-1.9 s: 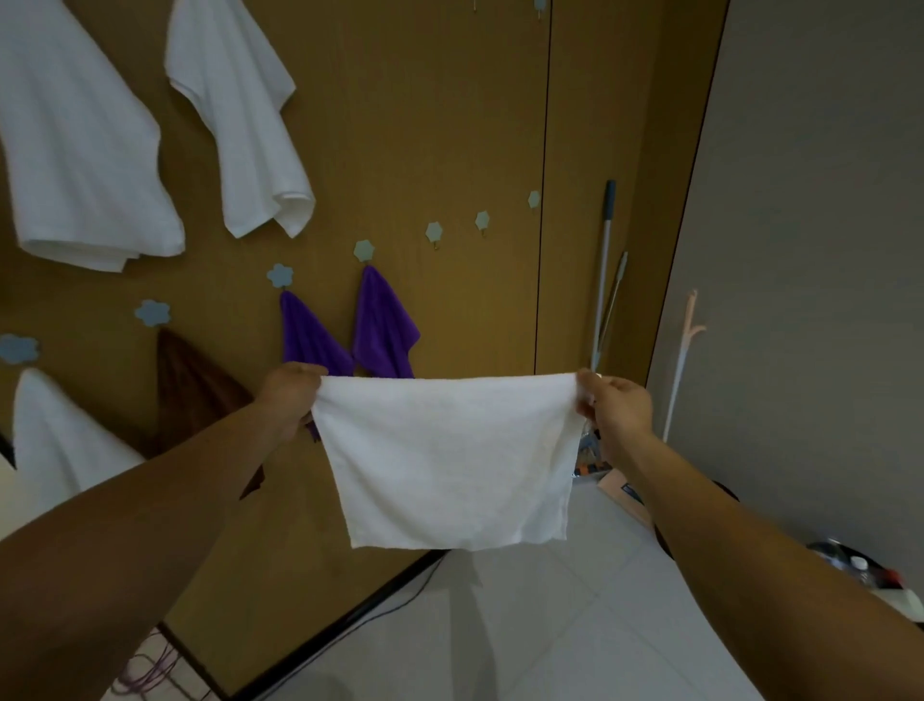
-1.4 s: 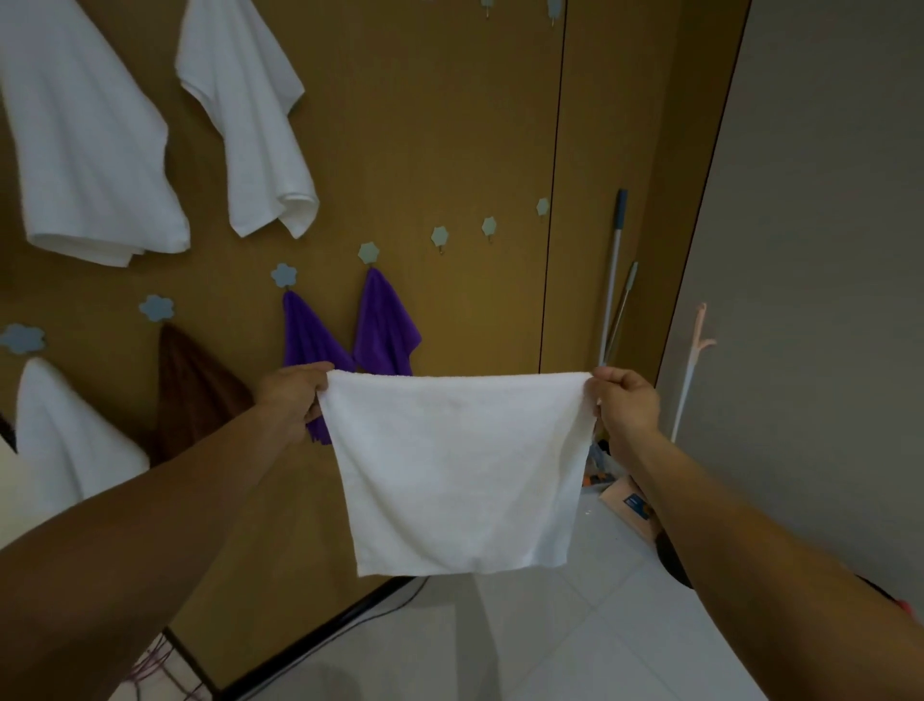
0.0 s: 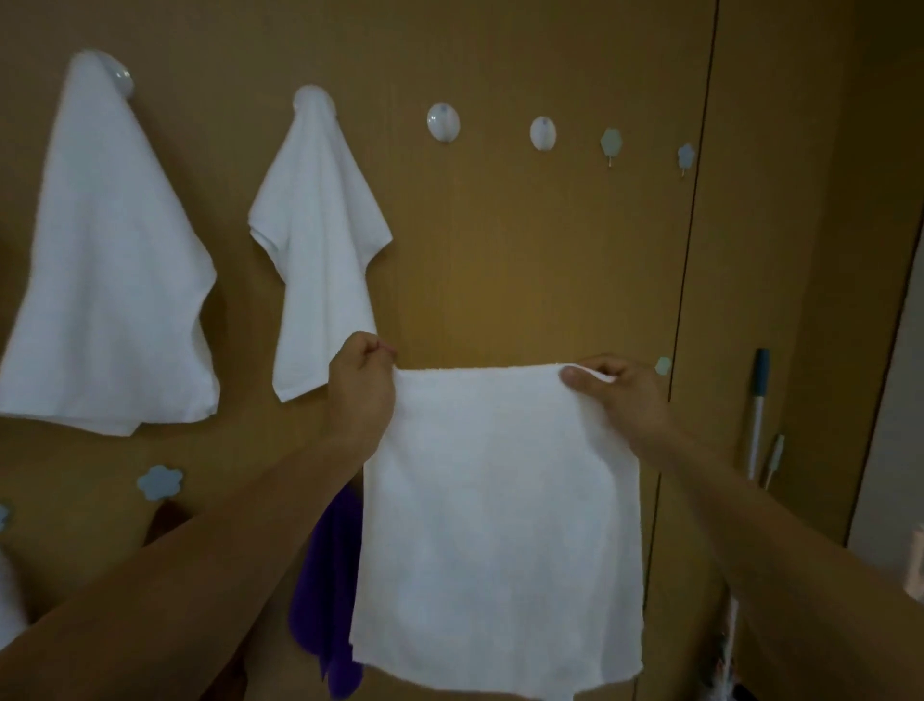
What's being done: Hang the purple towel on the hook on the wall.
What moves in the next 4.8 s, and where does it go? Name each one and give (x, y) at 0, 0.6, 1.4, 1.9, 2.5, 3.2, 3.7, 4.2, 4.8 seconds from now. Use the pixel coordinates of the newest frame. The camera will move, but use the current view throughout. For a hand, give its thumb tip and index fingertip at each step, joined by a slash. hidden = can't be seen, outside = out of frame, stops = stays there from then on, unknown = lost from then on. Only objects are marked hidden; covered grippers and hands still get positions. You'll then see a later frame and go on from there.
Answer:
white towel: (498, 528) (509, 353) (450, 256) (455, 262) (443, 273) (465, 285) (461, 267) (475, 342) (475, 342)
left hand: (379, 350)/(396, 355) (469, 257)/(452, 255) (401, 102)/(384, 110) (433, 136)/(417, 130) (451, 161)/(446, 165) (451, 212)/(442, 229) (463, 384)/(458, 395) (739, 693)/(707, 615) unknown
right hand: (562, 371)/(569, 379) (514, 258)/(514, 256) (471, 115)/(478, 119) (470, 138)/(478, 122) (448, 167)/(446, 170) (450, 236)/(453, 248) (487, 344)/(497, 347) outside unknown

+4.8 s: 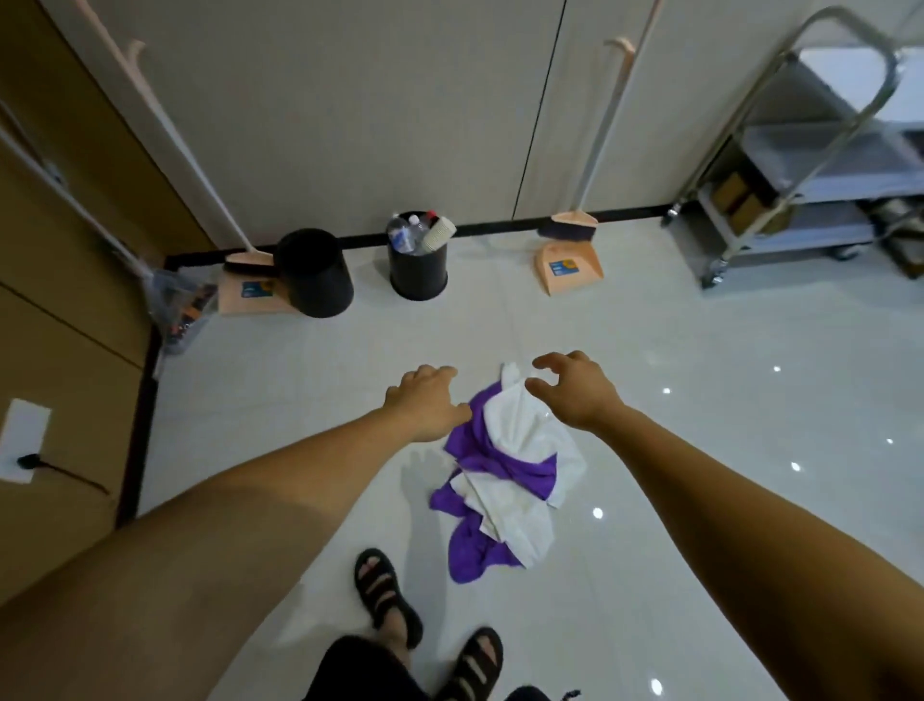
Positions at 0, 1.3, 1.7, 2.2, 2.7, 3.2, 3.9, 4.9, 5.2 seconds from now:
purple towel: (474, 445) (476, 441) (474, 437) (493, 383) (478, 288) (464, 215) (135, 347) outside outside
left hand: (470, 407)/(449, 368) (485, 472)/(479, 465) (473, 469)/(467, 468) (493, 389)/(484, 364) (484, 184)/(484, 190) (459, 207)/(434, 207) outside outside outside
right hand: (526, 380)/(535, 365) (497, 464)/(497, 455) (493, 460)/(496, 458) (509, 330)/(512, 337) (476, 288)/(472, 264) outside outside outside outside

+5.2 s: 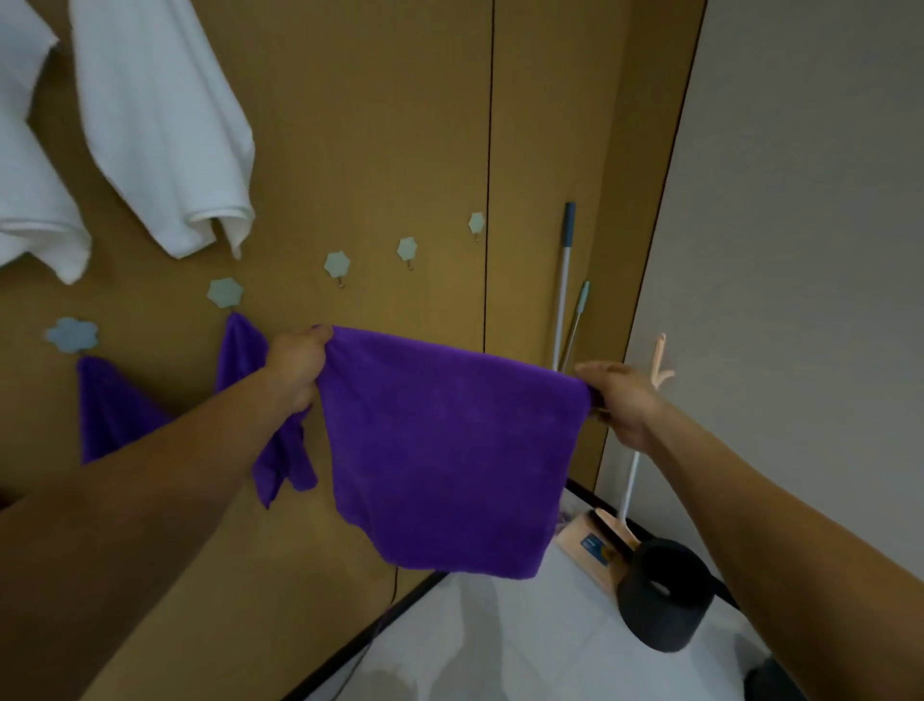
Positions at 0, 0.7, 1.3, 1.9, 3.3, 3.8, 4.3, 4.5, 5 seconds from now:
purple towel: (450, 448) (432, 416) (366, 412) (383, 383) (371, 339) (372, 339) (376, 334) (378, 351) (363, 349)
left hand: (331, 329)/(341, 337) (280, 351)/(268, 334) (239, 353)/(222, 341) (266, 315)/(261, 320) (334, 312)/(333, 325) (344, 315)/(336, 293) (354, 344)/(359, 330) (349, 364)/(352, 351) (355, 419)/(339, 415)
right hand: (576, 368)/(575, 376) (509, 341)/(517, 327) (471, 334)/(462, 327) (438, 276)/(427, 279) (355, 297)/(363, 308) (360, 313)/(347, 289) (363, 328)/(353, 315) (363, 348)/(353, 335) (387, 388)/(380, 373)

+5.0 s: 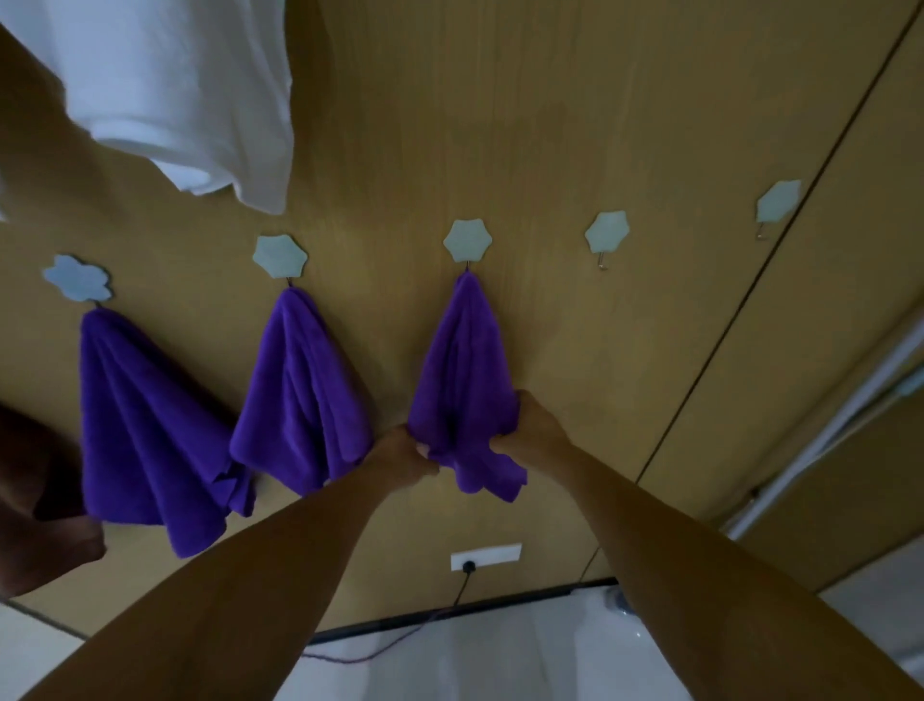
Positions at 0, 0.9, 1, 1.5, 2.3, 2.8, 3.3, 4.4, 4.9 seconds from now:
purple towel: (465, 390) outside stops
left hand: (437, 466)/(423, 443) outside outside unknown
right hand: (493, 445)/(495, 410) outside unknown

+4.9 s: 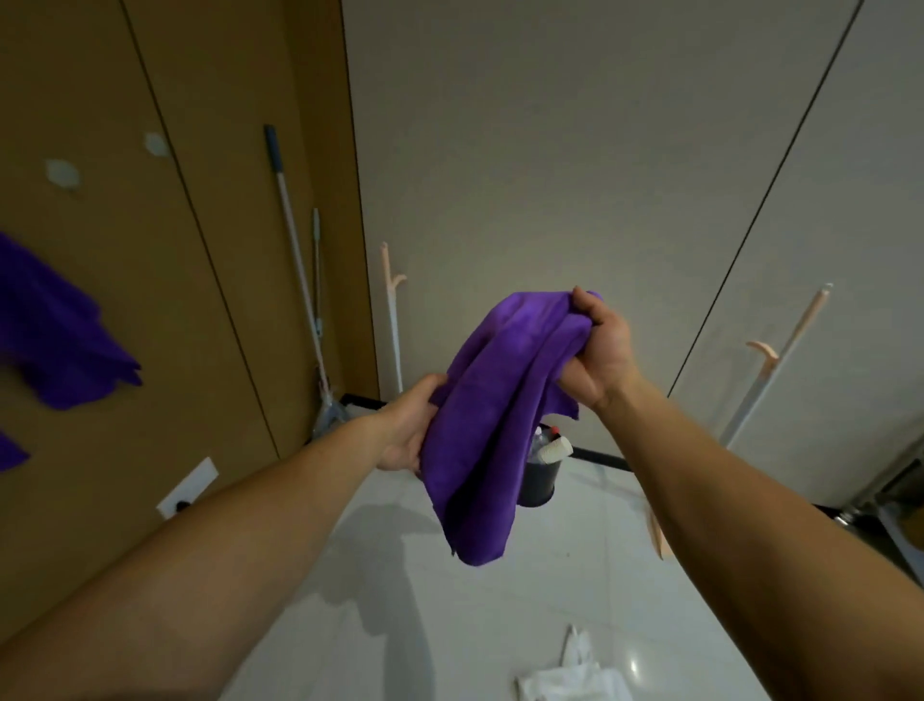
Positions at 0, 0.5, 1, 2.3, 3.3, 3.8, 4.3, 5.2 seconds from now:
purple towel: (498, 412) (446, 423) (383, 379) (281, 291) (192, 267) (173, 283) (117, 262) (135, 290)
left hand: (453, 378)/(480, 418) (402, 388)/(409, 405) (288, 286)/(292, 289) (171, 232)/(182, 232) (87, 197)/(91, 209) (77, 182)/(66, 186) (34, 178)/(20, 190) (79, 217)/(67, 206)
right hand: (566, 292)/(535, 298) (487, 294)/(473, 293) (439, 294)/(445, 300) (347, 219)/(356, 222) (228, 187)/(235, 181) (140, 187)/(146, 192) (84, 169)/(93, 179) (104, 208)/(88, 204)

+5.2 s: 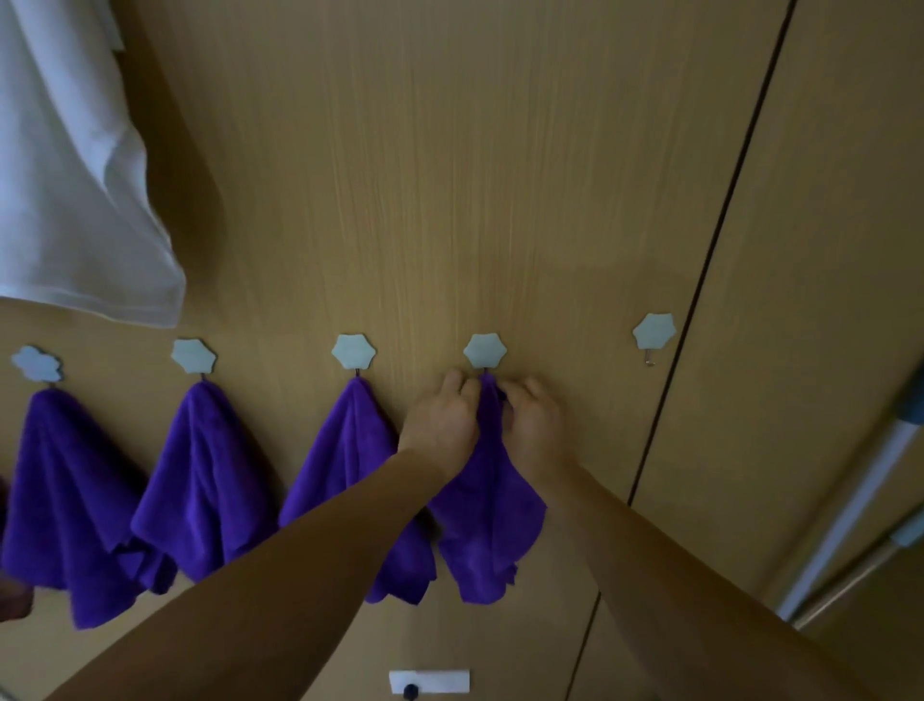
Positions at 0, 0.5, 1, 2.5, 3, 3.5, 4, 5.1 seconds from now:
purple towel: (488, 499) (493, 500) (490, 498) hidden hidden hidden hidden outside
left hand: (468, 403)/(472, 381) (477, 450)/(490, 425) (462, 476)/(458, 469) unknown
right hand: (506, 401)/(499, 384) (501, 434)/(494, 418) (511, 521)/(510, 478) unknown

